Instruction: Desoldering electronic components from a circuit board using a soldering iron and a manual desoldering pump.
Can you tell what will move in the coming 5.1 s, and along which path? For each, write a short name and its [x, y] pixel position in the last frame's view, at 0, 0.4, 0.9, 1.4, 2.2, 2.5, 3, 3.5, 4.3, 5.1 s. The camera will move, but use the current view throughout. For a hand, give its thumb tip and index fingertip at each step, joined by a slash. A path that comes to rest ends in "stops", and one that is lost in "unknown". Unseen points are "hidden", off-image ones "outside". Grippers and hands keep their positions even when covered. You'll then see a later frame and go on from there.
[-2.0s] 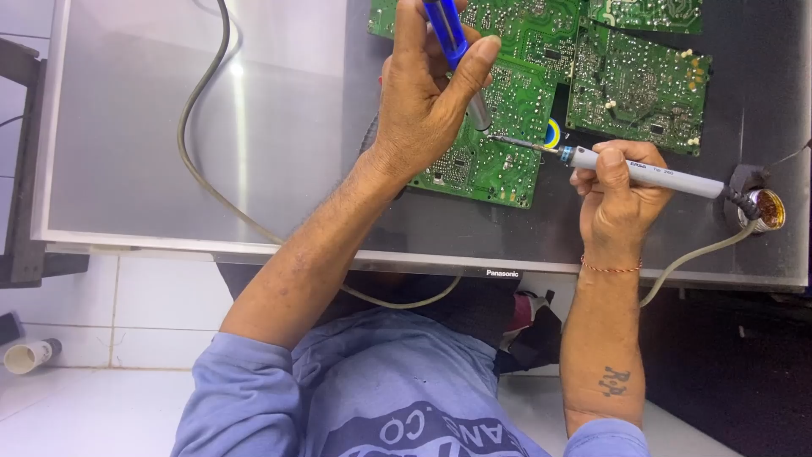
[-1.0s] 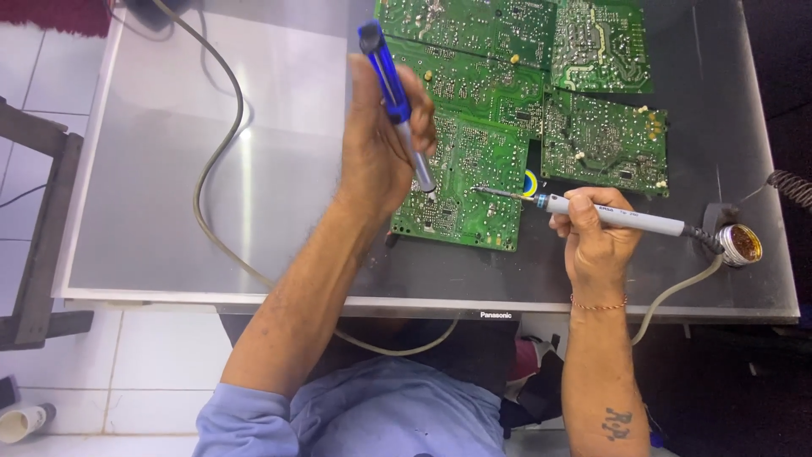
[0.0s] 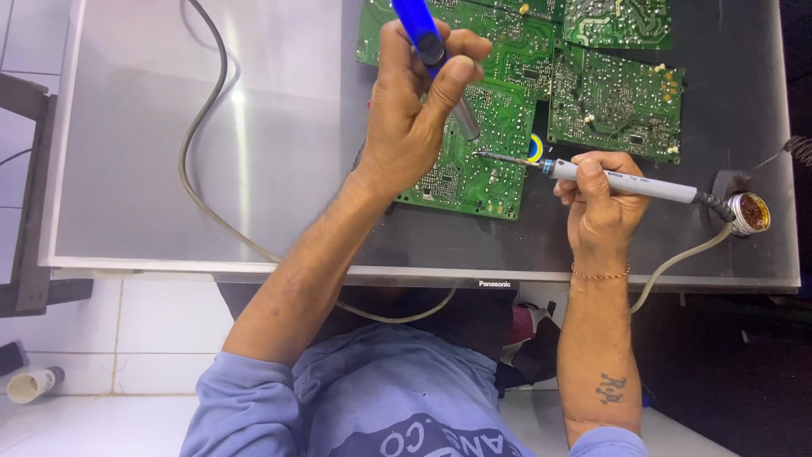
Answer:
blue and silver desoldering pump: [438, 69] [441, 78] [447, 80] [408, 58] [431, 78] [433, 78] [436, 80] [391, 51] [398, 53] [451, 82]
left hand: [459, 64]/[448, 43] [472, 72]/[448, 53] [474, 80]/[449, 56] [418, 35]/[398, 18] [455, 64]/[436, 40] [459, 65]/[438, 41] [466, 70]/[442, 41] [395, 19]/[400, 5] [399, 17]/outside [477, 81]/[459, 56]

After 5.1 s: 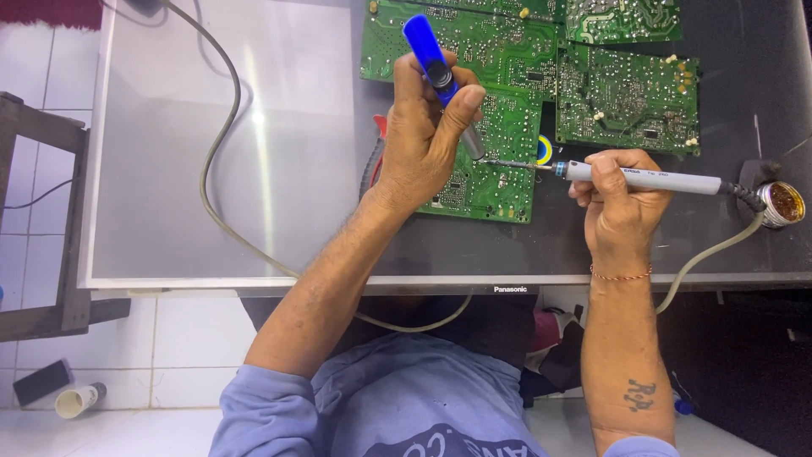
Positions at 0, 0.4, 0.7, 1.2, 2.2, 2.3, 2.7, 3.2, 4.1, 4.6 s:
blue and silver desoldering pump: [448, 93] [444, 91] [450, 95] [446, 94] [421, 84] [421, 84] [421, 85] [439, 94] [381, 95] [406, 92]
left hand: [472, 90]/[454, 67] [470, 89]/[451, 66] [476, 94]/[458, 71] [469, 88]/[452, 72] [444, 73]/[422, 57] [443, 73]/[421, 57] [444, 74]/[423, 57] [465, 86]/[442, 67] [327, 30]/[396, 96] [402, 57]/[409, 0]

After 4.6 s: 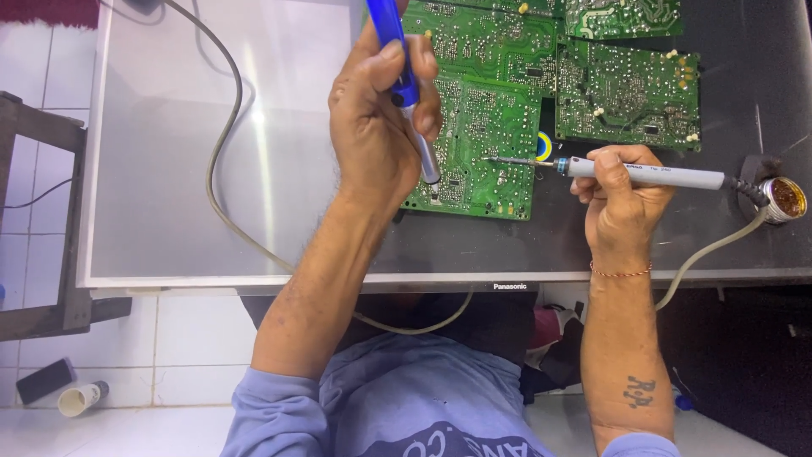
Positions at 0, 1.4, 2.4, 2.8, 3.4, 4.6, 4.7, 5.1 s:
blue and silver desoldering pump: [403, 89] [460, 149] [530, 167] [531, 159] [506, 131] [355, 104] [355, 89] [394, 102]
gray soldering iron: [617, 171] [672, 150] [589, 125] [598, 122] [632, 102] [567, 191] [595, 193] [614, 199]
left hand: [399, 54]/outside [503, 179]/[475, 174] [504, 186]/[500, 210] [515, 179]/[520, 190] [496, 154]/[513, 179] [365, 105]/[396, 105] [372, 99]/[396, 94] [389, 97]/[421, 143]
right hand: [603, 154]/[594, 160] [672, 153]/[668, 124] [595, 142]/[569, 106] [539, 161]/[562, 88] [589, 115]/[609, 55] [513, 191]/[542, 179] [544, 184]/[574, 170] [577, 189]/[593, 175]

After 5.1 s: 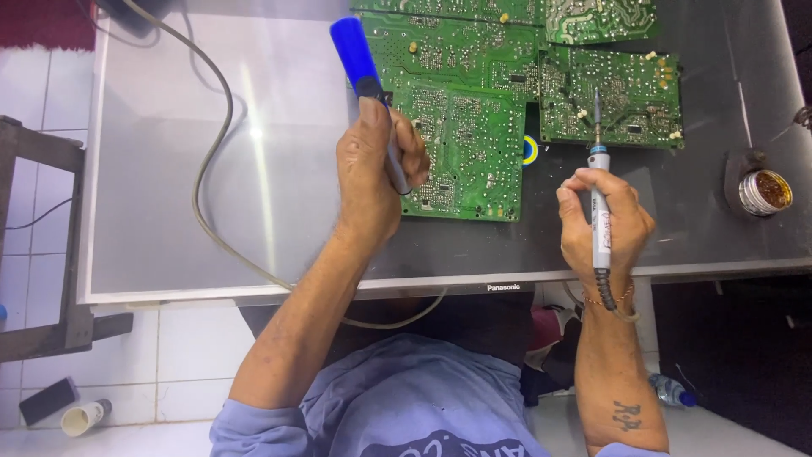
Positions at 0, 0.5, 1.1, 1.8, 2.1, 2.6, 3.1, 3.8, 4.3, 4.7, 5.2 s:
blue and silver desoldering pump: [377, 112] [422, 61] [421, 79] [416, 85] [421, 85] [425, 88] [428, 89] [431, 90] [416, 82] [411, 80] [419, 85]
gray soldering iron: [599, 197] [665, 193] [621, 175] [607, 171] stops
left hand: [372, 107]/[406, 150] [413, 58]/[446, 72] [432, 75]/[436, 73] [428, 81]/[427, 75] [435, 87]/[431, 77] [441, 90]/[436, 83] [446, 91]/[438, 84] [449, 93]/[441, 86] [425, 79]/[423, 70] [424, 80]/[418, 65] [435, 87]/[429, 75]
right hand: [563, 188]/[577, 174] [639, 194]/[662, 154] [607, 159]/[603, 170] [591, 155]/[589, 162] [585, 155]/[583, 162] stops

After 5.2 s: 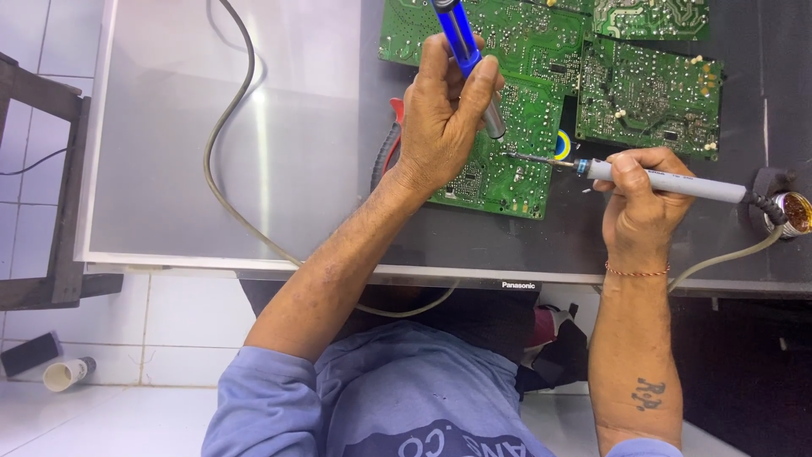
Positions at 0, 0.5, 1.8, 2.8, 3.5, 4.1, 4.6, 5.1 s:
blue and silver desoldering pump: [469, 63] [480, 74] [408, 47] [477, 77] [447, 67] [450, 69] [451, 71] [440, 68]
left hand: [488, 67]/[480, 54] [498, 76]/[492, 69] [398, 14]/[431, 3] [501, 79]/[490, 57] [464, 57]/[455, 43] [473, 62]/[459, 49] [480, 64]/[462, 51] [463, 58]/[446, 40]

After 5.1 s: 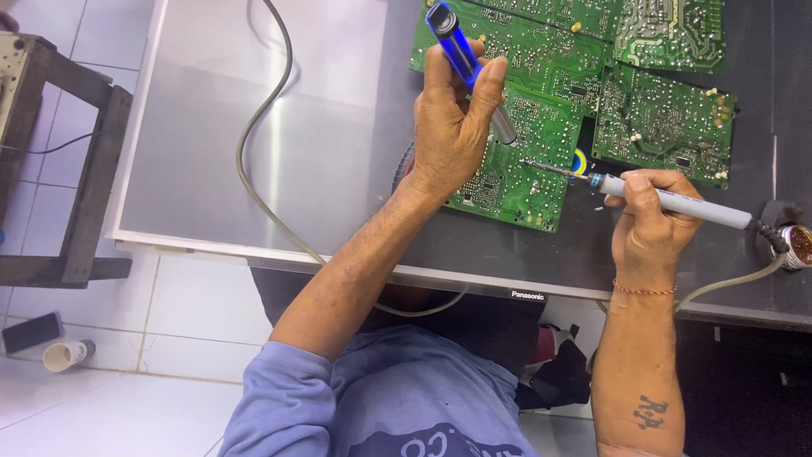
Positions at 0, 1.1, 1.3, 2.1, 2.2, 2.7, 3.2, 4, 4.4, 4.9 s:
blue and silver desoldering pump: [473, 79] [493, 96] [491, 93] [490, 91] [488, 87] [449, 65] [447, 78] [492, 84] [488, 95] [493, 102]
left hand: [497, 71]/[481, 54] [520, 89]/[504, 81] [518, 85]/[502, 80] [517, 85]/[503, 76] [515, 79]/[501, 72] [403, 20]/[477, 47] [440, 38]/[459, 49] [520, 86]/[501, 57] [515, 98]/[496, 69] [521, 101]/[500, 76]

